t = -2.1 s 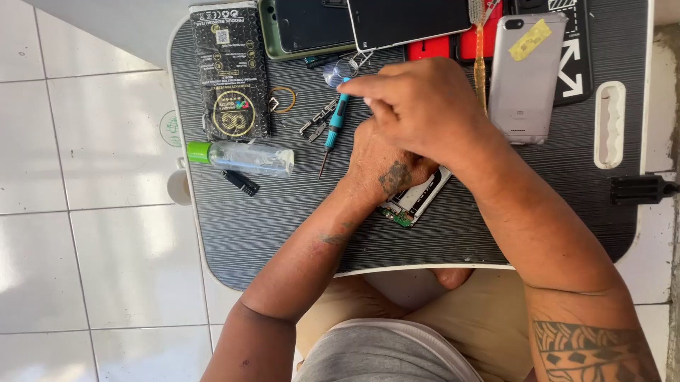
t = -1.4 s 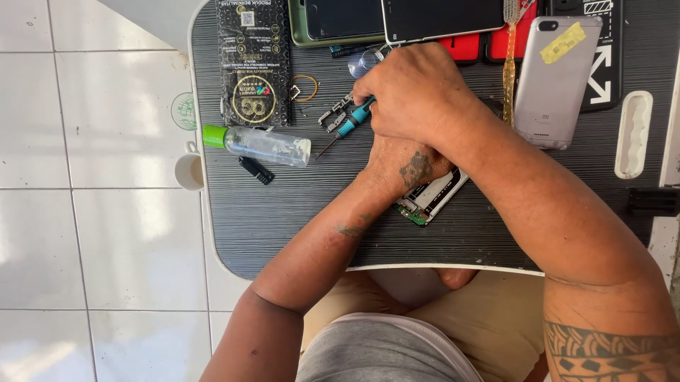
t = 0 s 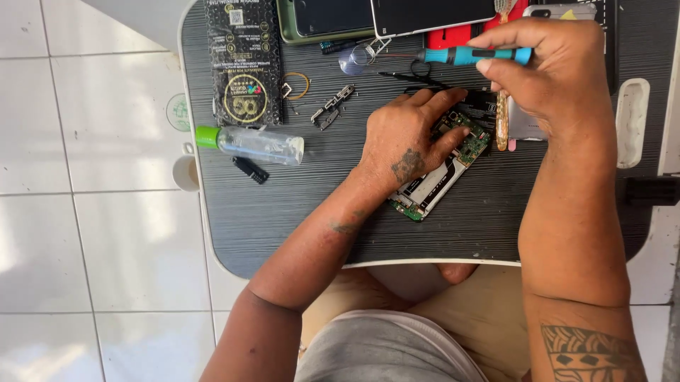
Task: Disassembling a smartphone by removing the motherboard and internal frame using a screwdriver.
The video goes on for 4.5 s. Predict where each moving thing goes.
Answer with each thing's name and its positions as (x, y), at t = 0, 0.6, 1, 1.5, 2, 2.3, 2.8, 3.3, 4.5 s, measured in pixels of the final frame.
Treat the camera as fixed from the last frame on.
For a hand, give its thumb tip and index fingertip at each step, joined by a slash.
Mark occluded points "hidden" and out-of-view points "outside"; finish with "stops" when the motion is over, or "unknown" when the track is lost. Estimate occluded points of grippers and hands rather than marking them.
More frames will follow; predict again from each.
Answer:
blue precision screwdriver: (459, 55) (481, 40) (481, 28) (481, 33) (484, 31) (488, 32) (473, 43) (459, 49) (511, 30)
left hand: (464, 130)/(461, 90) (465, 129)/(467, 90) (464, 127)/(466, 88) (456, 129)/(463, 99) (456, 129)/(462, 87) (455, 135)/(447, 97) (402, 87)/(399, 72) (372, 83)/(377, 56) (426, 76)/(421, 56)
right hand: (480, 63)/(475, 38) (492, 43)/(498, 19) (496, 29)/(491, 17) (499, 32)/(495, 21) (501, 23)/(503, 11) (504, 28)/(505, 18) (489, 38)/(493, 22) (474, 41)/(480, 24) (552, 10)/outside

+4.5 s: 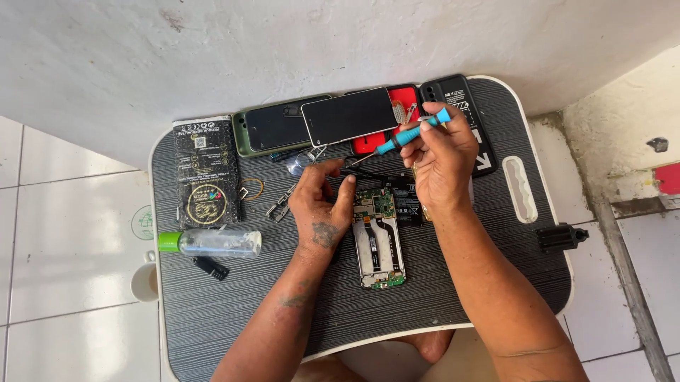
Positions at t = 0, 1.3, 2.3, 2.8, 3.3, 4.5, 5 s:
left hand: (350, 175)/(342, 161) (350, 177)/(346, 169) (334, 171)/(338, 171) (330, 179)/(334, 179) (328, 168)/(332, 173) (340, 171)/(342, 170) (339, 169)/(343, 168)
right hand: (424, 125)/(428, 108) (423, 125)/(428, 107) (425, 125)/(430, 106) (423, 125)/(428, 106) (423, 125)/(426, 107) (429, 127)/(441, 97) (433, 128)/(444, 96)

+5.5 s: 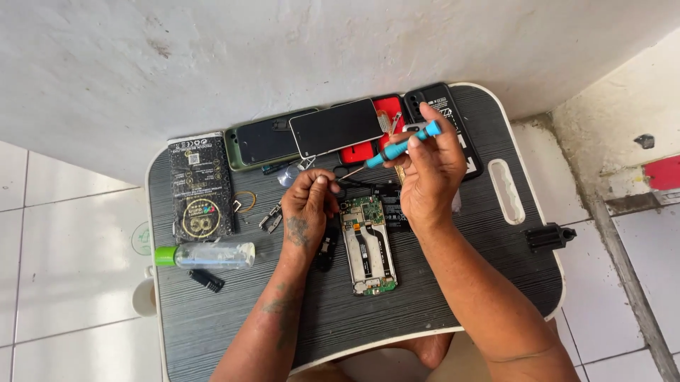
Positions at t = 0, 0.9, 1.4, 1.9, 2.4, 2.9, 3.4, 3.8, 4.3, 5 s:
blue precision screwdriver: (390, 153) (382, 161) (378, 160) (376, 164) (377, 163) (380, 164) (391, 171) (390, 180) (388, 193) (379, 193)
left hand: (321, 176)/(334, 178) (319, 175)/(332, 187) (319, 175)/(332, 186) (320, 176)/(332, 185) (320, 175)/(333, 184) (316, 175)/(332, 177) (338, 192)/(339, 184) (353, 216)/(355, 192) (361, 218)/(356, 196) (366, 215)/(359, 197)
right hand: (415, 141)/(428, 107) (404, 153)/(416, 118) (400, 155)/(410, 124) (395, 159)/(404, 133) (394, 159)/(404, 134) (399, 157)/(409, 131) (400, 161)/(407, 132) (399, 167)/(403, 140) (394, 186)/(398, 161) (384, 189)/(384, 165)

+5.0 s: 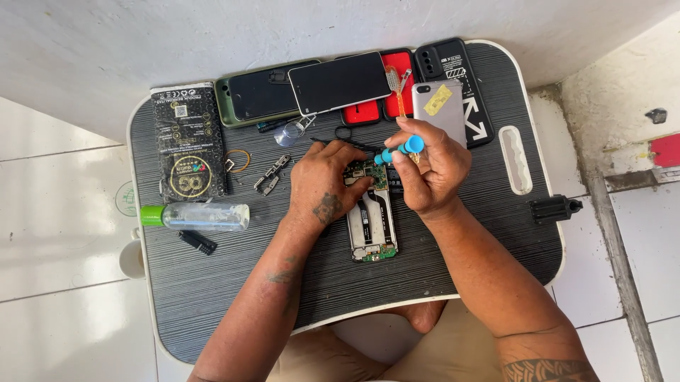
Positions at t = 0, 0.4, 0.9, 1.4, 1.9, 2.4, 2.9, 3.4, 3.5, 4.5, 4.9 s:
blue precision screwdriver: (391, 154) (388, 155) (384, 156) (380, 154) (378, 152) (376, 156) (374, 154) (370, 154) (372, 152) (374, 152) (367, 157)
right hand: (396, 149)/(398, 122) (392, 151)/(393, 124) (385, 151)/(384, 123) (378, 146)/(382, 122) (381, 143)/(385, 116) (379, 147)/(378, 126) (377, 143)/(374, 123) (373, 144)/(364, 129) (381, 139)/(367, 124) (375, 140)/(375, 114) (369, 146)/(356, 129)

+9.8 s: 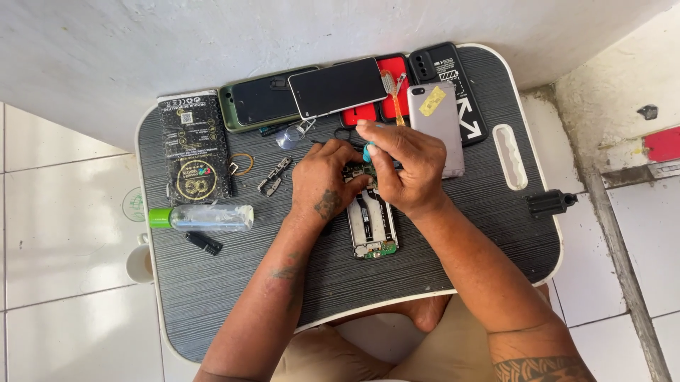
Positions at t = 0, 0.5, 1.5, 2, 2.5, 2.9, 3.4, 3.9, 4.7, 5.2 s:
blue precision screwdriver: (368, 153) (370, 153) (379, 157) (395, 141) (412, 167) (410, 184) (406, 201) (404, 192) (380, 180) (395, 169)
opened smartphone with exposed motherboard: (369, 208) (369, 208) (369, 209) (372, 209) (371, 210) (371, 207) (369, 204) (368, 200) (360, 193) (370, 182)
left hand: (368, 179)/(357, 162) (368, 179)/(358, 161) (366, 180)/(357, 163) (370, 179)/(360, 161) (371, 180)/(358, 158) (367, 182)/(361, 150) (365, 180)/(362, 149) (366, 174)/(360, 143) (350, 159)/(344, 129) (347, 152)/(332, 126)
right hand: (370, 142)/(358, 131) (373, 140)/(362, 130) (366, 147)/(359, 142) (403, 132)/(417, 106) (399, 135)/(389, 101) (397, 157)/(379, 128) (394, 172)/(377, 142) (404, 158)/(389, 129) (381, 151)/(371, 123) (403, 139)/(397, 109)

